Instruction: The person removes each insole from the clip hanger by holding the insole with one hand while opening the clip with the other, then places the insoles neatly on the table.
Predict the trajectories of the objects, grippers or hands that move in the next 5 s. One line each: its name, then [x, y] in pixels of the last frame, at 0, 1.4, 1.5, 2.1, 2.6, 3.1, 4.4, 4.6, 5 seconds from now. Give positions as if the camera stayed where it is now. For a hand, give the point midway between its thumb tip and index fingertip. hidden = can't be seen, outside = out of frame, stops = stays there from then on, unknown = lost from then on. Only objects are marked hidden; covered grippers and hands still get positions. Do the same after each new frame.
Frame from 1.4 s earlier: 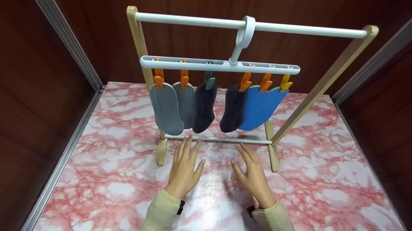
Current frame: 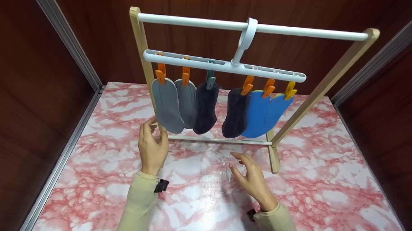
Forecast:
grey insole: [168, 107] [172, 111] [173, 111] [174, 115] [173, 116] [173, 117] [169, 120] stops
left hand: [164, 121] [172, 115] [172, 115] [172, 119] [171, 119] [172, 121] [170, 123] stops
right hand: [234, 157] [229, 159] [228, 158] [217, 147] [201, 129] [183, 110] [174, 87] [172, 85] [170, 84]

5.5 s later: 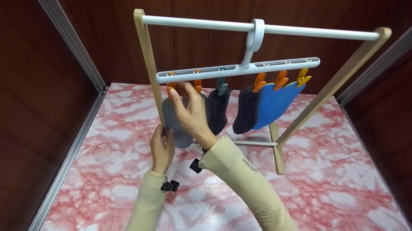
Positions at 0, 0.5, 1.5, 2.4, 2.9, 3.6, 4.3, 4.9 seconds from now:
grey insole: [173, 121] [175, 125] [174, 130] [171, 132] [168, 135] [170, 143] [177, 161] [179, 173]
white clip hanger: [240, 69] [240, 70] [240, 70] [231, 68] stops
left hand: [175, 126] [174, 128] [172, 135] [169, 137] [167, 140] [169, 146] [174, 159] [177, 168]
right hand: [173, 86] [176, 85] [173, 83] [172, 83] [169, 95] [182, 111] [207, 117] [211, 121]

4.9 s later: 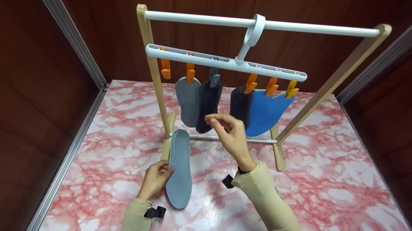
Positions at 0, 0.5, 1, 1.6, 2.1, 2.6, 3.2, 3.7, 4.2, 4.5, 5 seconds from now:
grey insole: [180, 169] [185, 175] stops
left hand: [178, 164] [183, 170] [183, 170] [182, 170] [180, 170] [180, 160] [178, 138] [183, 125] [186, 114] [187, 110] [193, 107]
right hand: [212, 117] [213, 118] [214, 120] [214, 121] [213, 123] [213, 123] [212, 124] [213, 125] stops

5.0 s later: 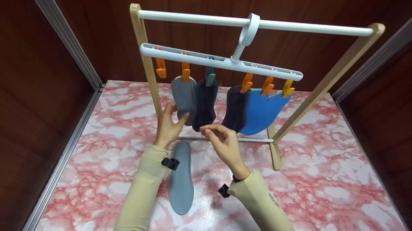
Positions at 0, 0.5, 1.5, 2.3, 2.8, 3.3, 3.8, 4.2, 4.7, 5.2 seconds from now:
grey insole: [185, 101] [184, 100] [185, 104] [185, 110] [186, 114] [187, 115] [189, 116] [189, 117] [189, 120] [185, 125]
white clip hanger: [228, 64] [228, 64] [228, 64] [228, 64] [228, 64] [235, 67] stops
left hand: [189, 107] [188, 106] [186, 111] [184, 117] [186, 120] [187, 122] [187, 123] [187, 125] [187, 127] [184, 132]
right hand: [207, 128] [207, 127] [204, 119] [199, 90] [198, 83] [197, 80] [197, 77] stops

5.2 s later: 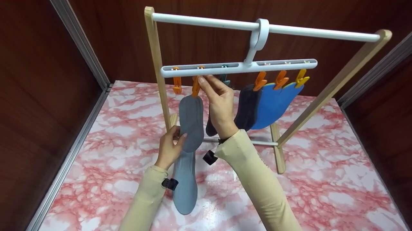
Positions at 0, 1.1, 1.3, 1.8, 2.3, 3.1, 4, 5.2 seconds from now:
grey insole: [191, 123] [181, 131] [181, 132] [179, 133] [178, 138] [180, 144] [187, 166] [188, 176]
left hand: [189, 131] [180, 139] [179, 139] [177, 141] [177, 143] [178, 151] [184, 167] [184, 178]
right hand: [203, 75] [198, 71] [198, 71] [199, 73] [198, 84] [200, 104] [212, 123] [220, 126]

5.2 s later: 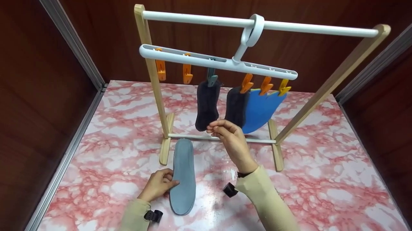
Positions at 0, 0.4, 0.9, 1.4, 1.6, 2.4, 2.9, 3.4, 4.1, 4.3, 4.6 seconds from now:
grey insole: [183, 176] [181, 177] [182, 178] [183, 184] stops
black insole: [207, 105] [207, 105] [207, 105] [207, 105] [207, 105] [205, 106] [205, 106] [205, 108] [207, 113] stops
left hand: [181, 177] [180, 175] [179, 175] [182, 151] [187, 139] [203, 113] [207, 113] [204, 116] [206, 120] stops
right hand: [216, 124] [216, 124] [217, 122] [219, 116] [221, 112] [225, 102] [225, 100] [226, 92] [222, 79] [221, 77] [220, 75]

